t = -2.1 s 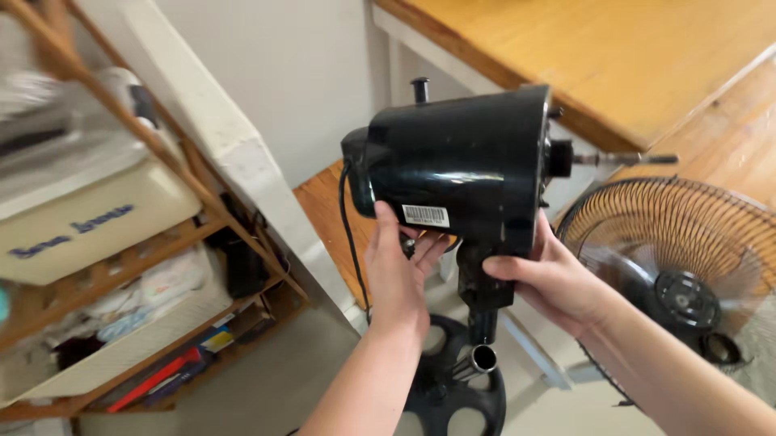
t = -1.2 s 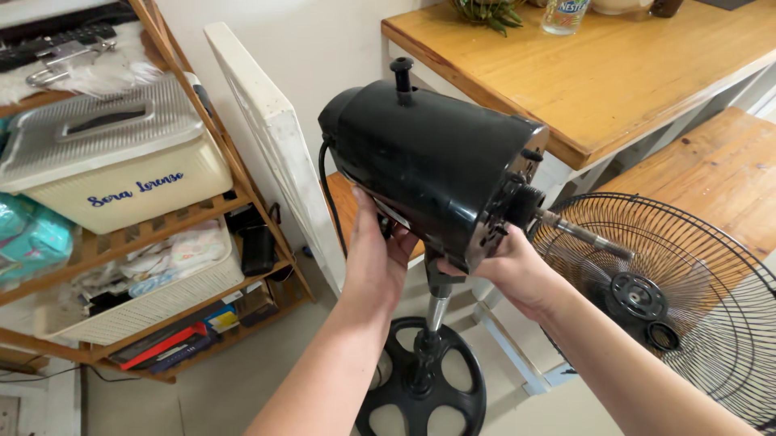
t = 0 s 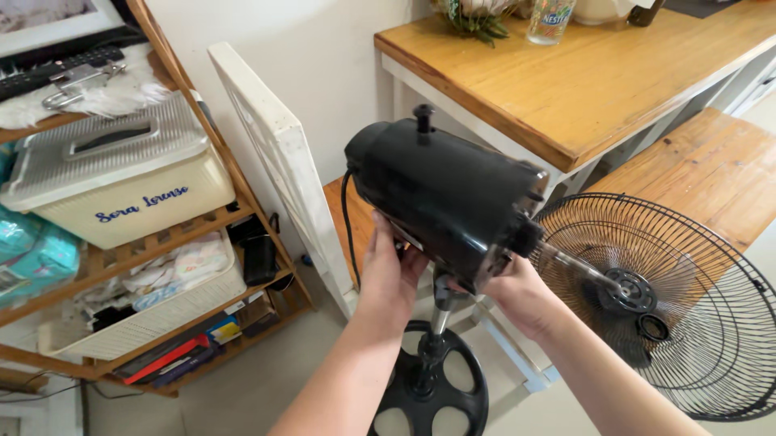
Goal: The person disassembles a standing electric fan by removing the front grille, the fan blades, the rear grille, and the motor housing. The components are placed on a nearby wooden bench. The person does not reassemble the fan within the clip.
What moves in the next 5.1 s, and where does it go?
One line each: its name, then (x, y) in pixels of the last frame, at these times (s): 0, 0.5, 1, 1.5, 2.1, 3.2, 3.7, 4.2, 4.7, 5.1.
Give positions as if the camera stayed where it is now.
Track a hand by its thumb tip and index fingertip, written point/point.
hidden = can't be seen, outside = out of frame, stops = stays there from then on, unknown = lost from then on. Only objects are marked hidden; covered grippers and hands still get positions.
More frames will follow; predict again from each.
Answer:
black fan motor housing: (446, 196) (442, 214) (450, 216) (459, 207) (460, 203) (453, 198) (440, 199) (435, 200) (433, 197) (423, 195)
small black locking screw knob: (400, 249) (398, 267) (401, 287) (405, 305) (411, 299) (423, 293) (422, 297) stops
left hand: (377, 215)/(403, 211) (376, 241)/(401, 240) (423, 273)/(428, 286) (423, 289)/(422, 290) (432, 287)/(426, 286) (435, 303)/(431, 281) (422, 289)/(417, 281) (424, 305)/(421, 287) (419, 299)/(421, 290) (422, 290)/(409, 274)
right hand: (471, 284)/(462, 246) (470, 291)/(456, 264) (467, 289)/(457, 262) (464, 287)/(456, 245) (462, 288)/(454, 246) (467, 287)/(451, 251) (463, 288)/(449, 255) (465, 293)/(451, 260) (477, 297)/(455, 258) (472, 295)/(456, 255)

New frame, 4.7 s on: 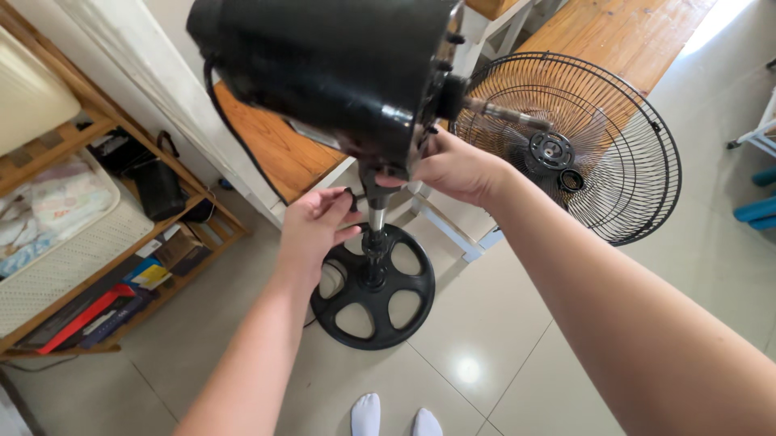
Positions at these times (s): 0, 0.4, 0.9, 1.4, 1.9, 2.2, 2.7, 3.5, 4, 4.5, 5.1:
black fan motor housing: (333, 67) (319, 64) (313, 65) (321, 73) (321, 77) (322, 74) (329, 79) (342, 86) (335, 88) (336, 96) (340, 101)
left hand: (347, 198)/(348, 190) (345, 185)/(329, 172) (342, 191)/(336, 180) (343, 189)/(341, 187) (351, 200)/(347, 191) (354, 200)/(352, 186) (360, 202)/(351, 178) (354, 211)/(353, 201) (357, 210)/(347, 201) (353, 213)/(349, 191) (357, 193)/(362, 212)
right hand: (404, 178)/(374, 140) (398, 177)/(375, 137) (393, 178)/(370, 136) (399, 180)/(372, 140) (393, 181)/(370, 150) (396, 181)/(370, 149) (404, 182)/(379, 157) (410, 185)/(381, 156) (406, 187)/(377, 161) (405, 185)/(378, 161) (407, 192)/(382, 175)

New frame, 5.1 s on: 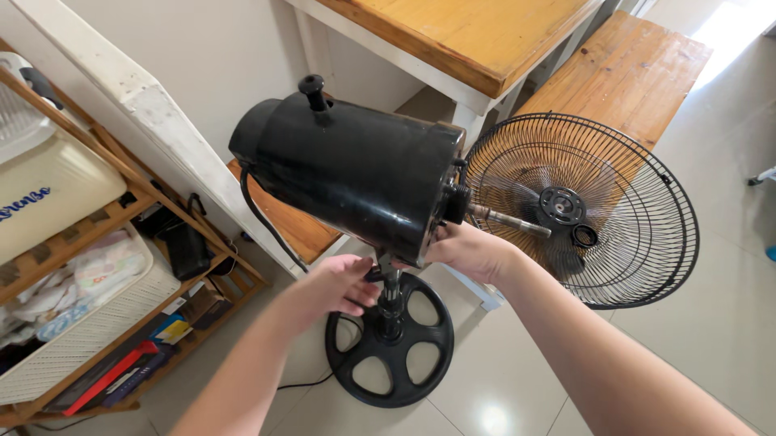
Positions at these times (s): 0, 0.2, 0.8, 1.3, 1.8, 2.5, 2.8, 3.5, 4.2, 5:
black fan motor housing: (354, 172) (352, 175) (350, 179) (358, 178) (354, 180) (354, 188) (358, 182) (358, 183) (359, 189) (358, 169)
left hand: (370, 257)/(374, 273) (369, 260)/(374, 278) (377, 283)/(375, 272) stops

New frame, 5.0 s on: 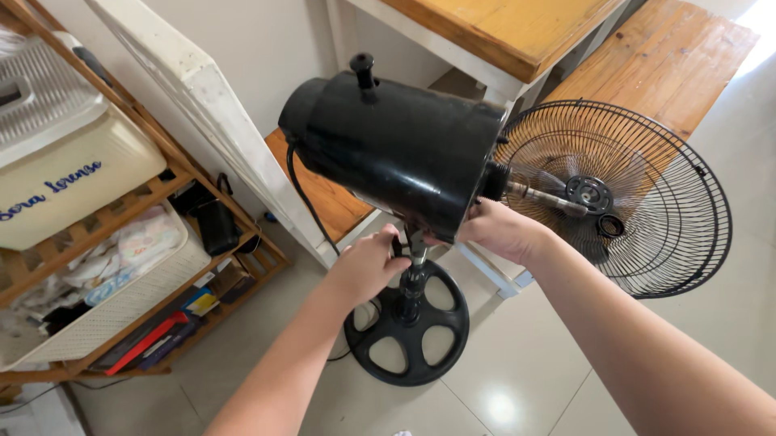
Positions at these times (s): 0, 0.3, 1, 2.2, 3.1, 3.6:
black fan motor housing: (394, 151) (382, 146) (395, 168) stops
round black wire fan grille: (603, 199) (603, 199) (603, 199) (603, 199) (616, 211) (612, 211)
black plastic ring nut: (610, 225) (610, 225) (610, 225) (623, 234) stops
left hand: (405, 263)/(394, 246) (398, 262)/(391, 237) (424, 276)/(404, 268) (510, 228)/(487, 220) (509, 228)/(502, 233) (506, 219)/(509, 236)
right hand: (446, 240)/(427, 224) (446, 246)/(434, 199) (480, 247)/(462, 187) (613, 249)/(615, 219) (612, 256)/(611, 232) (615, 255)/(614, 229)

